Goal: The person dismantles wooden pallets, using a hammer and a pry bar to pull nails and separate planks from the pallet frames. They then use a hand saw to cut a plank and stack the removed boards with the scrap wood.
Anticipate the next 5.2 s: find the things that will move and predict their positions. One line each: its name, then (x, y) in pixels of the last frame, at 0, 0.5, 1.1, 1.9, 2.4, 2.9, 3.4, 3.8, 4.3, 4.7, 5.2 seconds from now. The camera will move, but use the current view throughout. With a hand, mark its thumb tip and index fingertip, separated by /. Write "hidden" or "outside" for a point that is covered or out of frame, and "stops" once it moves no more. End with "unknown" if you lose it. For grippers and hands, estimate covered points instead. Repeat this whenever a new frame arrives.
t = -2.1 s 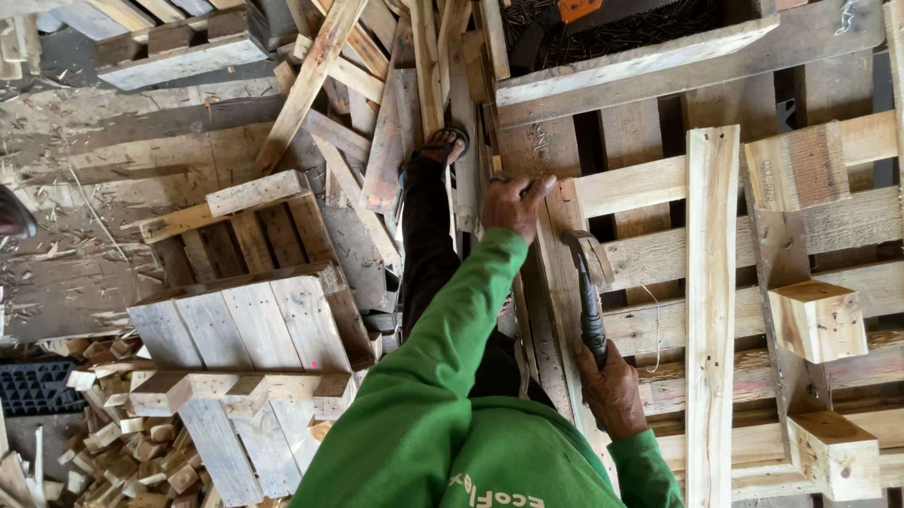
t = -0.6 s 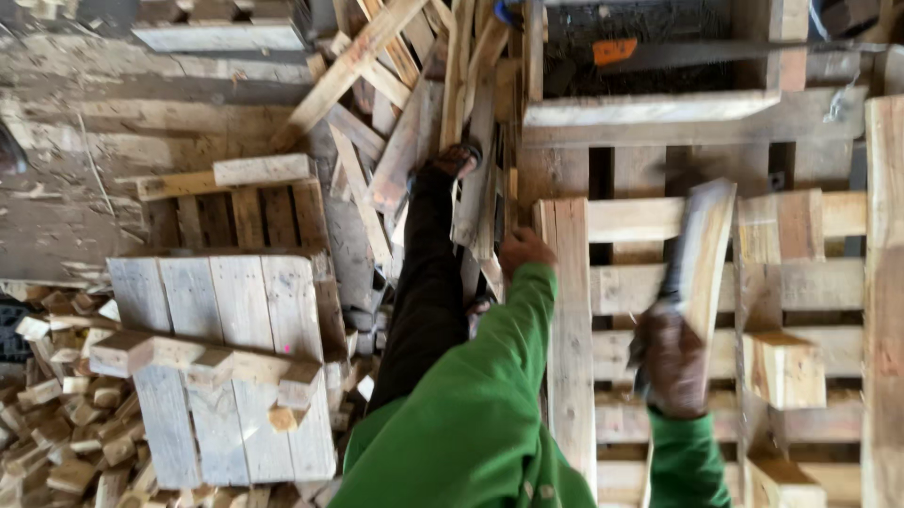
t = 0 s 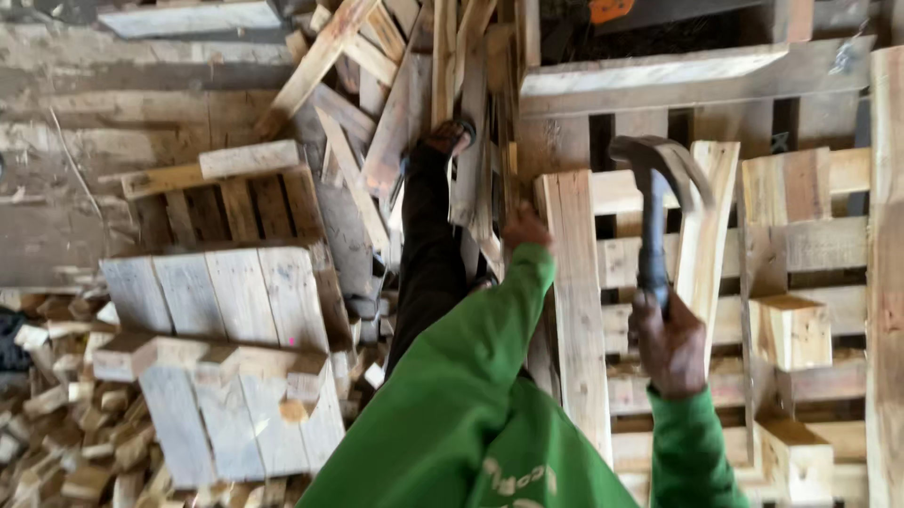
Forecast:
claw hammer: (654, 233) (594, 283) (597, 293) (588, 269) (598, 259) (710, 337) (831, 407) (833, 346) (835, 278) (638, 229) (589, 251)
bunch of nails: hidden (516, 233) (522, 198) (531, 200) hidden hidden hidden hidden hidden hidden hidden
left hand: (517, 187)/(523, 198) (513, 203)/(516, 208) (539, 200)/(538, 176) (552, 200)/(557, 191) (526, 223)/(529, 229) (532, 225)/(527, 223) (529, 229)/(528, 231) (534, 225)/(526, 227) (520, 219)/(515, 213) (520, 215)/(517, 213) (514, 223)/(517, 222)
right hand: (643, 301)/(635, 310) (586, 338)/(581, 362) (583, 349)/(576, 360) (580, 323)/(584, 345) (595, 314)/(598, 336) (643, 293)/(635, 291) (721, 310)/(702, 298) (827, 355)/(811, 334) (777, 296)/(745, 306) (643, 279)/(636, 298) (603, 306)/(605, 298)

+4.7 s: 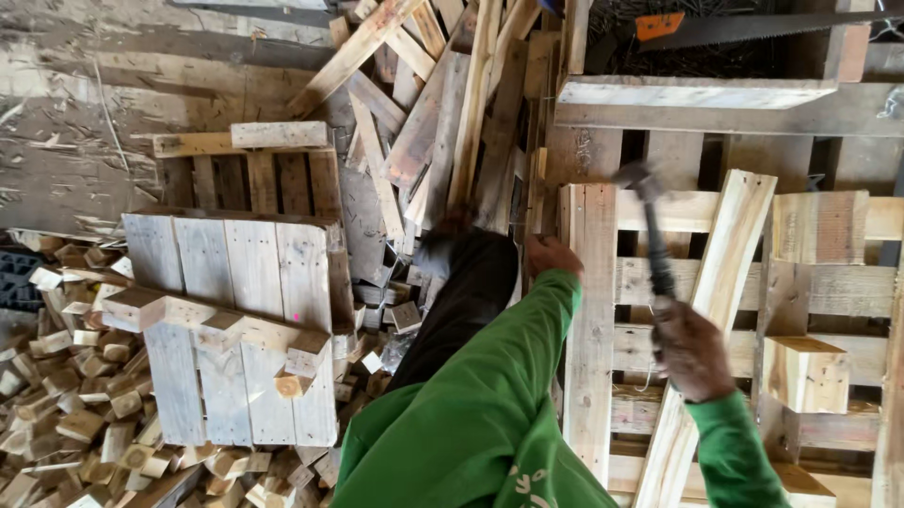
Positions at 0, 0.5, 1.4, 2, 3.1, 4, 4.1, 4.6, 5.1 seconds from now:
claw hammer: (657, 254) (605, 269) (514, 390) (482, 410) (445, 488) outside outside (461, 464) (446, 456)
bunch of nails: hidden hidden (505, 242) (508, 306) (540, 432) (542, 421) (567, 393) (556, 389) (544, 389)
left hand: (539, 225)/(537, 222) (532, 232)/(536, 231) (499, 224)/(510, 226) (530, 292)/(536, 294) (531, 451)/(544, 453) (529, 449)/(554, 450) (511, 428)/(563, 417) (493, 409)/(557, 393) (489, 412)/(551, 408)
right hand: (656, 304)/(646, 323) (612, 326)/(615, 319) (484, 422)/(492, 419) (444, 411)/(424, 411) (409, 457)/(408, 443) (409, 500)/(391, 480) (411, 496)/(395, 478) (423, 453)/(408, 440) (415, 443)/(396, 434)

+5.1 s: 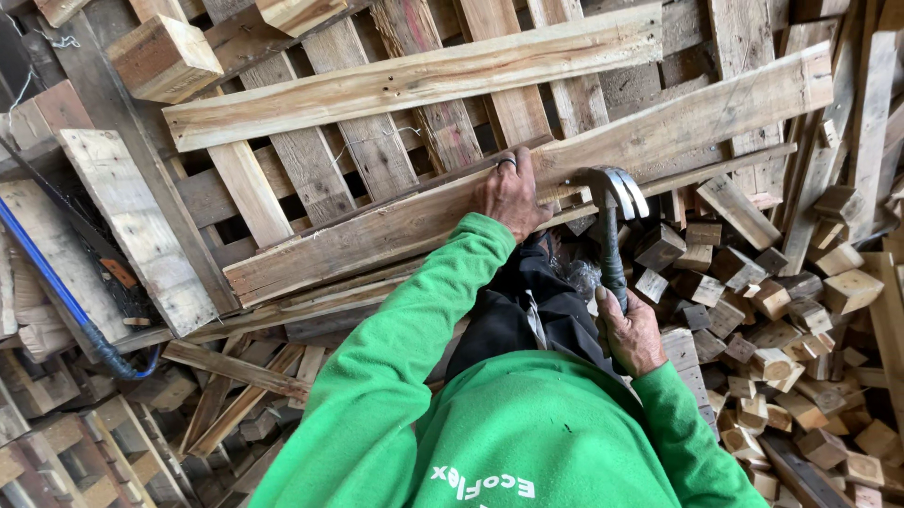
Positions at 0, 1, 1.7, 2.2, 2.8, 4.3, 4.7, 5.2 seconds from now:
claw hammer: (610, 247) hidden (613, 247) (606, 225) (611, 228) (677, 162) (623, 215) (578, 215)
bunch of nails: (506, 162) (518, 163) (515, 150) (507, 195) (525, 165) hidden hidden (444, 225)
left hand: (554, 208)/(521, 148) (528, 164)/(529, 157) (523, 155)/(522, 150) (506, 178)/(515, 176) (546, 161)/(543, 147) (494, 115)/(488, 96) (492, 104)/(488, 104) (421, 206)/(425, 203)
right hand: (599, 290)/(599, 309) (828, 380)/(769, 363) (608, 289)/(605, 301) (599, 271)/(590, 277) (610, 288)/(601, 295) (675, 241)/(668, 260) (630, 253)/(632, 279) (590, 266)/(585, 283)

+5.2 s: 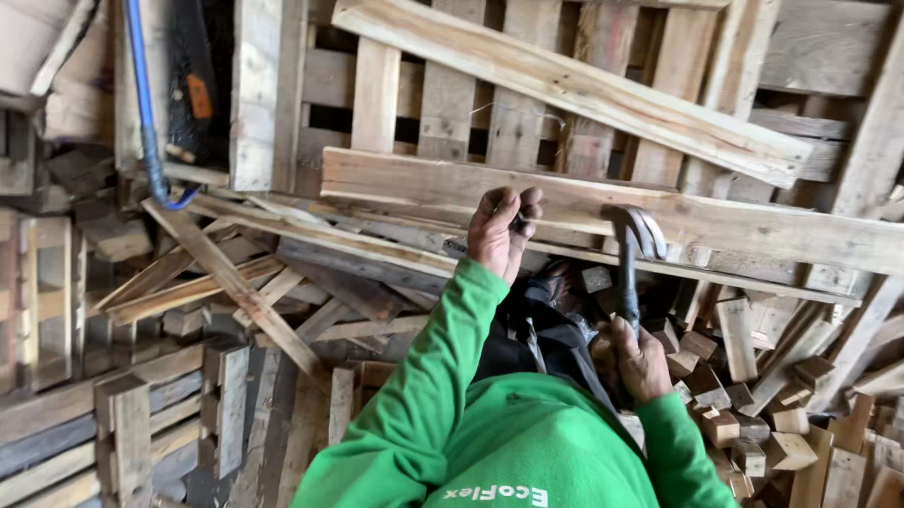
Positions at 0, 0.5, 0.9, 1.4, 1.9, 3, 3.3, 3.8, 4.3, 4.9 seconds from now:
claw hammer: (627, 275) (614, 264) (615, 265) (835, 366) (832, 291) (771, 315) (650, 222) (599, 262) (656, 206) (629, 218)
bunch of nails: (520, 223) (483, 220) (520, 191) (503, 135) (497, 135) (470, 134) (479, 201) (488, 216) (475, 205) (496, 180)
left hand: (510, 195)/(513, 195) (493, 201)/(495, 207) (543, 192)/(540, 178) (512, 121)/(515, 121) (509, 117)/(499, 114) (474, 113)/(478, 119) (466, 177)/(469, 179) (485, 196)/(478, 194) (469, 181)/(477, 187) (508, 172)/(503, 168)
right hand: (619, 324)/(601, 336) (605, 311)/(602, 328) (598, 324)/(592, 336) (847, 364)/(767, 354) outside/(834, 340) (651, 343)/(644, 324) (635, 298)/(619, 312) (610, 307)/(605, 317) (643, 289)/(636, 298) (622, 287)/(614, 290)

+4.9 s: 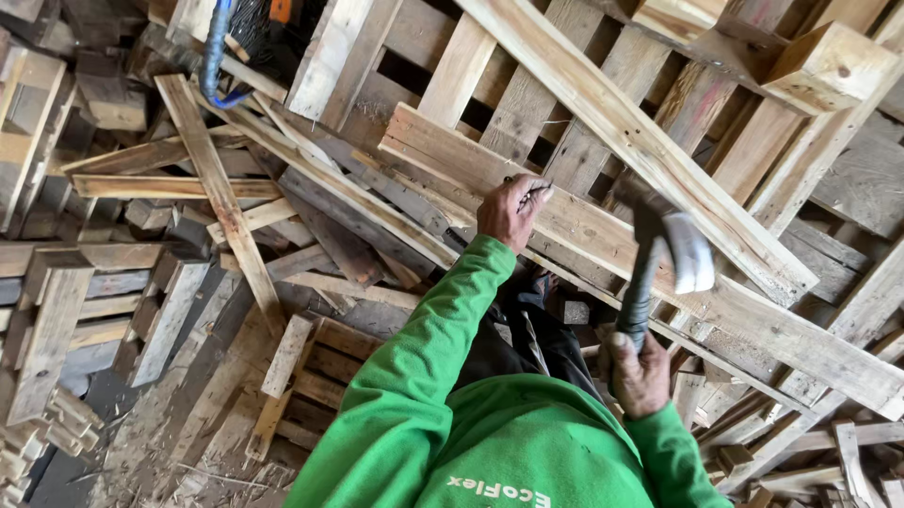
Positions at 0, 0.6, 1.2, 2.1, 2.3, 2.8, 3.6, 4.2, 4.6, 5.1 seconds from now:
claw hammer: (644, 275) (599, 272) (624, 250) (849, 415) (629, 274) (583, 268) (704, 124) stops
pale wooden plank with nail holes: (638, 141) (638, 141) (638, 141) (638, 141) (638, 141) (638, 141) (611, 156) outside (662, 7) (669, 26)
bunch of nails: (531, 195) (536, 203) (504, 127) (514, 126) (518, 126) hidden hidden hidden hidden hidden
left hand: (546, 192)/(541, 186) (558, 206)/(557, 195) (514, 104)/(513, 113) (525, 111)/(519, 105) (528, 114)/(525, 110) (485, 133)/(486, 132) (490, 161)/(485, 165) (463, 81)/(469, 85) outside outside
right hand: (619, 337)/(605, 336) (595, 323)/(591, 332) (627, 310)/(624, 320) (770, 322)/(730, 334) (625, 326)/(610, 350) (596, 324)/(596, 343) (612, 222)/(630, 172) (770, 141)/(788, 84) (744, 182)/(758, 133) (754, 166)/(783, 112)

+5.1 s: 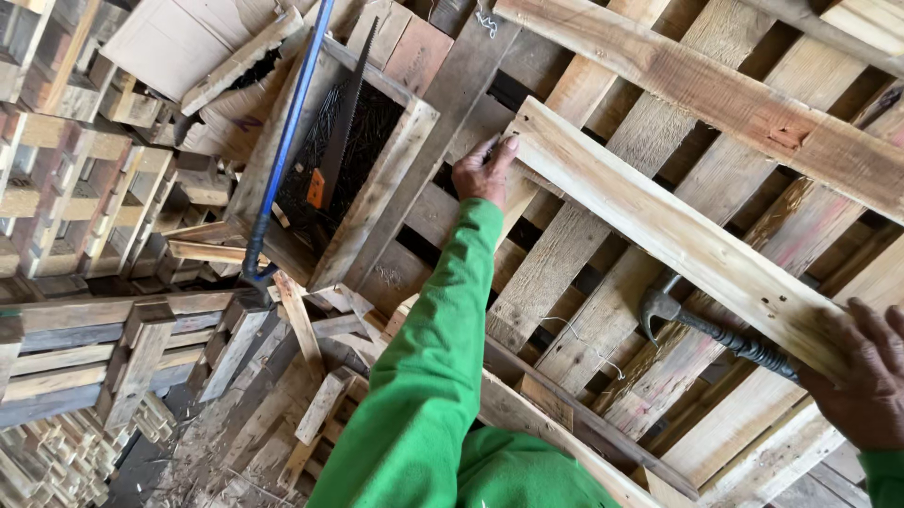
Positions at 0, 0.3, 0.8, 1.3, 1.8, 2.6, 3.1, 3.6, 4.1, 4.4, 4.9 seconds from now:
claw hammer: (713, 332) (713, 332) (713, 332) (713, 332) (713, 332) (729, 320) (687, 375) (634, 261) (644, 256) (636, 216) (700, 227)
pale wooden plank with nail holes: (685, 243) (694, 251) (686, 247) (767, 294) (765, 293) (744, 275) stops
bunch of nails: hidden hidden hidden hidden hidden (520, 268) (538, 241) (545, 144) (546, 163) (546, 159) (551, 151)
left hand: (514, 134)/(507, 127) (506, 158)/(502, 150) (506, 140)/(499, 135) (484, 131)/(477, 123) (477, 115)/(470, 110) (514, 239)/(524, 241) (538, 223)/(539, 221) (568, 132)/(564, 123) (576, 157)/(571, 146) (581, 155)/(576, 142) (580, 148)/(581, 137)
right hand: (797, 357)/(835, 314) (807, 357)/(861, 298) (794, 352)/(851, 291) (903, 403)/(865, 398) (889, 382)/(856, 376) (724, 323)/(737, 285) (692, 411)/(694, 394) (630, 313)/(632, 310) (655, 317)/(655, 316) (637, 273)/(638, 277) (682, 255)/(658, 264)

